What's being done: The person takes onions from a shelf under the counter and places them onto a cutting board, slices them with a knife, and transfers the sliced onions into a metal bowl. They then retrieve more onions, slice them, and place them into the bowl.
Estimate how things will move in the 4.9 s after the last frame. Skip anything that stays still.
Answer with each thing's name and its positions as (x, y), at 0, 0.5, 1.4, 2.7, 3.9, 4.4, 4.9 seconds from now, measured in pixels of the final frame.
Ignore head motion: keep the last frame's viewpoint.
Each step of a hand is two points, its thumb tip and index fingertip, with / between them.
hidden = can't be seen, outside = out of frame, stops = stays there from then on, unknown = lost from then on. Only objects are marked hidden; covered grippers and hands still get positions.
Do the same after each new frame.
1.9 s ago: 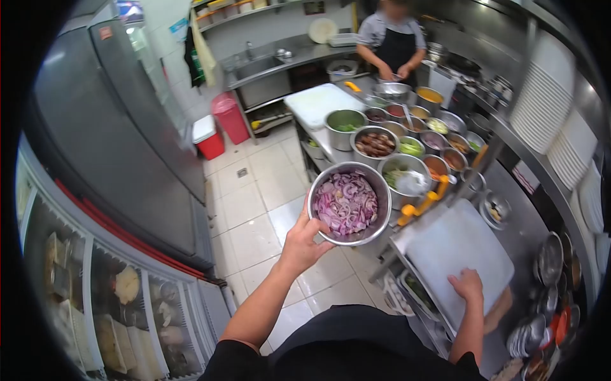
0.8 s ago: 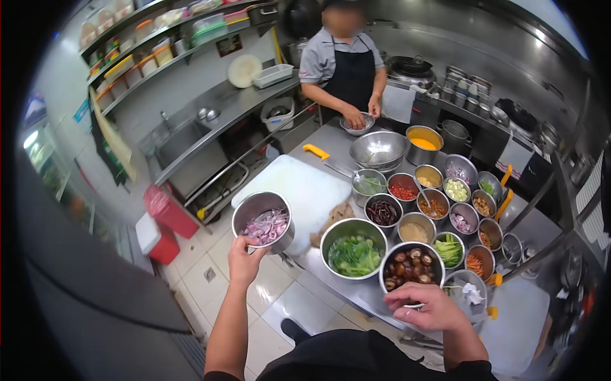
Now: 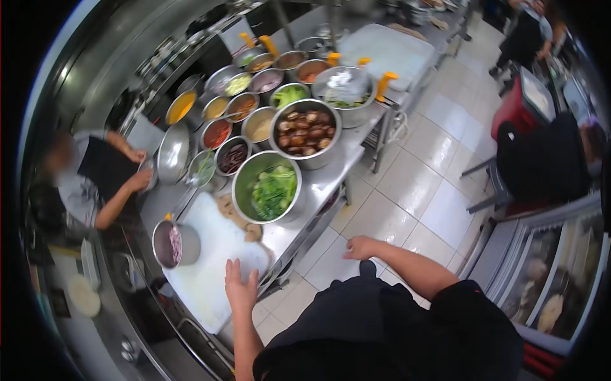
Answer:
handful of peeled red onions: hidden hidden hidden (307, 245) (219, 231) (210, 236) (210, 236)
peeled red onion: hidden hidden hidden hidden (252, 265) (234, 254) (221, 246)
peeled red onion: hidden hidden hidden hidden (272, 251) (250, 222) (248, 226)
left hand: (253, 272)/(235, 260) (266, 273)/(244, 257) (302, 199)/(297, 189) (292, 239)/(304, 230) (227, 233)/(212, 227) (188, 289)/(177, 269) (171, 226)/(169, 214)
right hand: (342, 256)/(351, 249) (320, 228)/(322, 225) (314, 199)/(315, 186) (323, 182)/(321, 176) (253, 278)/(249, 258) (224, 251)/(220, 227) (219, 260)/(222, 231)

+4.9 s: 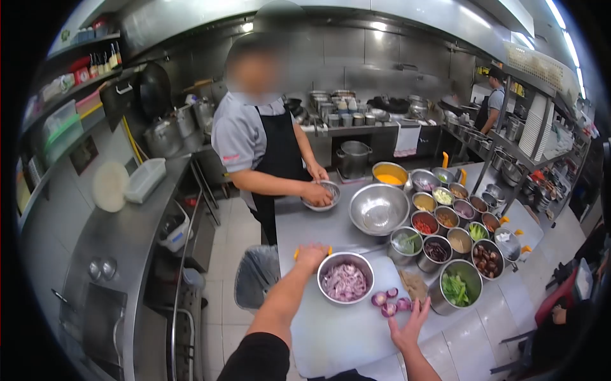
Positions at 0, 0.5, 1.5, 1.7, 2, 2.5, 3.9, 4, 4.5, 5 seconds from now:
yellow-handled knife: (332, 251) (275, 265) (303, 336) (312, 331) (313, 335) (332, 325) (315, 333) (320, 332) (324, 331) (328, 328)
peeled red onion: (389, 310) (389, 310) (351, 332) (351, 331) (352, 331) (351, 325) (333, 329) stops
left hand: (324, 257)/(325, 246) (260, 281)/(259, 271) (265, 342)/(265, 336) (272, 338)/(269, 333) (276, 338)/(273, 334) (300, 334)/(298, 328) (271, 338)/(273, 335) (276, 337)/(278, 334) (283, 334)/(284, 331) (287, 338)/(287, 332)
right hand: (389, 320)/(418, 299) (393, 324)/(421, 302) (345, 340)/(354, 334) (349, 339)/(355, 334) (349, 337)/(353, 332) (348, 337)/(353, 334) (334, 333)/(337, 329) stops

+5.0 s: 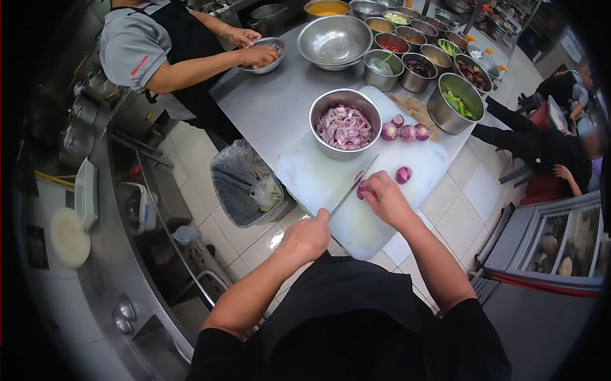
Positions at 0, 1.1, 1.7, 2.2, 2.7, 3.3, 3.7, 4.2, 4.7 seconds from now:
yellow-handled knife: (347, 192) (358, 192) (354, 200) (356, 194) (351, 193) (370, 194) (369, 200) (363, 194) (369, 197)
peeled red onion: (363, 190) (364, 188) (366, 190) (365, 190) (357, 174) stops
red onion half: (404, 174) (404, 174) (404, 174) (404, 174) (388, 187) (382, 191) (384, 191) (380, 197) (378, 193)
left hand: (323, 229)/(318, 222) (328, 226)/(324, 221) (327, 233)/(320, 228) (329, 228)/(321, 223) (326, 228)/(320, 224) (339, 230)/(333, 223) stops
right hand: (367, 193)/(366, 188) (367, 193)/(369, 190) (369, 196)/(371, 193) (368, 194)/(370, 191) (390, 192)/(392, 181) (383, 195)/(387, 188) (384, 196)/(389, 190) (385, 198)/(382, 193) (383, 198)/(383, 195)

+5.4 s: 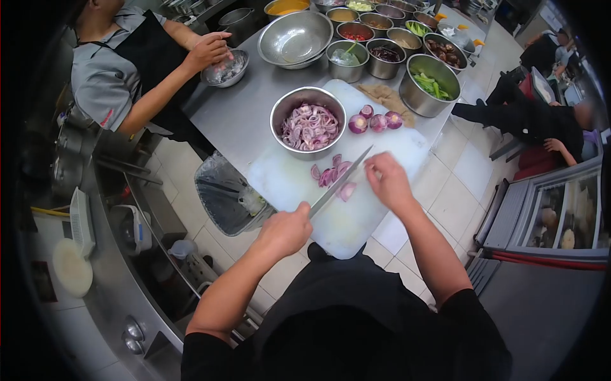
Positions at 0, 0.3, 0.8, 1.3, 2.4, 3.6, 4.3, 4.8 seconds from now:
yellow-handled knife: (336, 186) (332, 196) (336, 200) (332, 189) (345, 193) (346, 192) (337, 213) (339, 184)
peeled red onion: (393, 120) (395, 119) (360, 185) (354, 186) (357, 184) (351, 183) (335, 174) (366, 195)
left hand: (309, 225)/(302, 217) (306, 230)/(301, 225) (304, 242)/(298, 235) (310, 223)/(305, 218) (316, 228)/(311, 222) (317, 225)/(310, 218) (319, 233)/(314, 228) (313, 223)/(308, 218)
right hand: (368, 171)/(369, 164) (392, 128)/(398, 115) (362, 196)/(365, 186) (356, 194)/(354, 182) (359, 192)/(362, 185) (360, 194)/(360, 191) (336, 177)/(340, 166) (369, 198)/(368, 186)

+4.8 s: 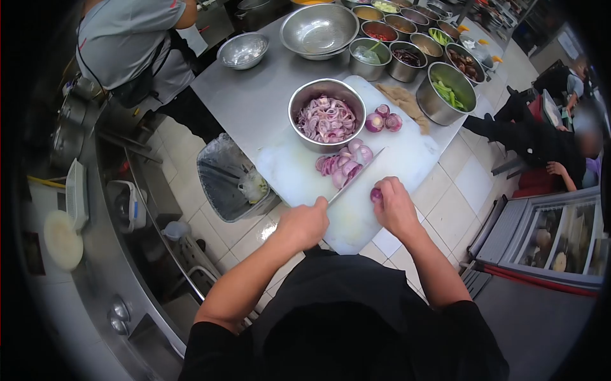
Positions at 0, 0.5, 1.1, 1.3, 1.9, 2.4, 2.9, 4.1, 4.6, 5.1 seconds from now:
yellow-handled knife: (351, 180) (357, 191) (360, 196) (350, 188) (357, 193) (354, 197) (324, 197) (348, 187) (363, 194) (358, 193)
peeled red onion: (377, 194) (370, 190) (371, 191) (370, 194) (366, 188) (365, 185) (344, 164) stops
peeled red onion: (393, 122) (393, 122) (393, 122) (393, 122) (393, 122) (393, 122) (393, 122) (381, 181) (380, 178) (376, 184)
left hand: (321, 217)/(316, 212) (324, 228)/(319, 220) (327, 231)/(321, 224) (322, 218)/(315, 212) (324, 229)/(320, 222) (323, 230)/(317, 222) (308, 217)/(301, 202) (314, 225)/(308, 221) (327, 225)/(323, 220) (322, 229)/(319, 224)
right hand: (379, 198)/(380, 185) (372, 198)/(374, 187) (373, 197)/(377, 189) (372, 196)/(374, 190) (373, 194)/(373, 190) (373, 192)/(374, 191) (334, 223)/(332, 189) (381, 194)/(385, 183) (380, 191)/(383, 183) (378, 191)/(379, 183)

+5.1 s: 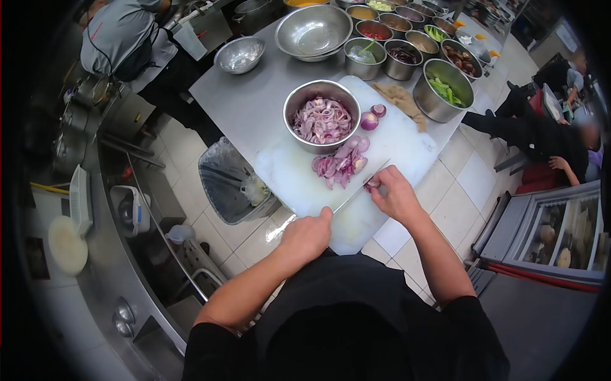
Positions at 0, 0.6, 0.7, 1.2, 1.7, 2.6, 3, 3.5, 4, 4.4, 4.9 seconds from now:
yellow-handled knife: (355, 193) (354, 197) (356, 193) (353, 193) (355, 195) (350, 212) (346, 193) (351, 193) (346, 192) (350, 192) (353, 193)
peeled red onion: (372, 184) (374, 186) (373, 184) (369, 187) (368, 185) (361, 159) (374, 186) (373, 183) (371, 187) stops
left hand: (320, 230)/(317, 224) (319, 226)/(316, 220) (320, 224)/(316, 218) (321, 231)/(315, 224) (318, 228)/(317, 222) (324, 233)/(320, 227) (316, 227)/(310, 222) (316, 226)/(313, 220) (318, 218)/(312, 214) (320, 223)/(314, 217) (319, 228)/(314, 220)
right hand: (375, 190)/(376, 182) (375, 190)/(378, 185) (375, 190)/(377, 185) (375, 189)/(373, 187) (373, 190)/(374, 185) (353, 166)/(367, 158) (376, 192)/(378, 178) (375, 191)/(376, 181) (375, 187)/(377, 182) (375, 188)/(375, 184) (373, 190)/(374, 188)

